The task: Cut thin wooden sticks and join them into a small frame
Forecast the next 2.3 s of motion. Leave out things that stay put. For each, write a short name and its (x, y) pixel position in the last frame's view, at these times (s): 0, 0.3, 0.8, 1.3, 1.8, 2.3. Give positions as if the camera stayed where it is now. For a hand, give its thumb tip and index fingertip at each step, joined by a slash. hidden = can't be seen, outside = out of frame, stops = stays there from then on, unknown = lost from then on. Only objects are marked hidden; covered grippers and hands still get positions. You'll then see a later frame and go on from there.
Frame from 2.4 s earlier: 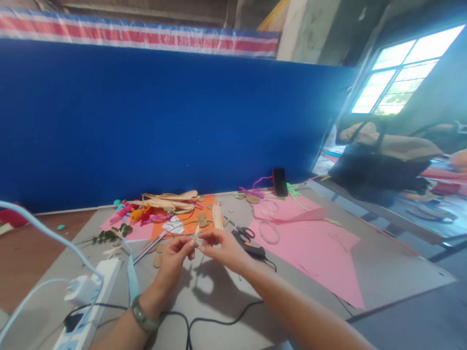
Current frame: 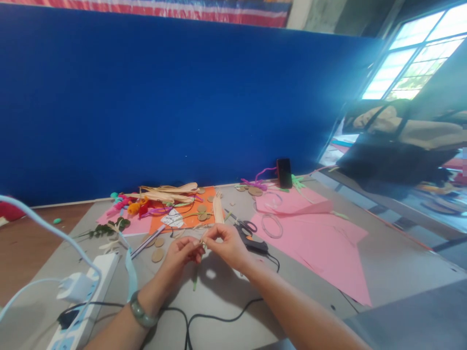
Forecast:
right hand: (205, 239)/(207, 243) (205, 239)/(207, 243) (206, 241)/(207, 244) (207, 240)/(208, 244) (206, 231)/(209, 226) (201, 240)/(205, 243)

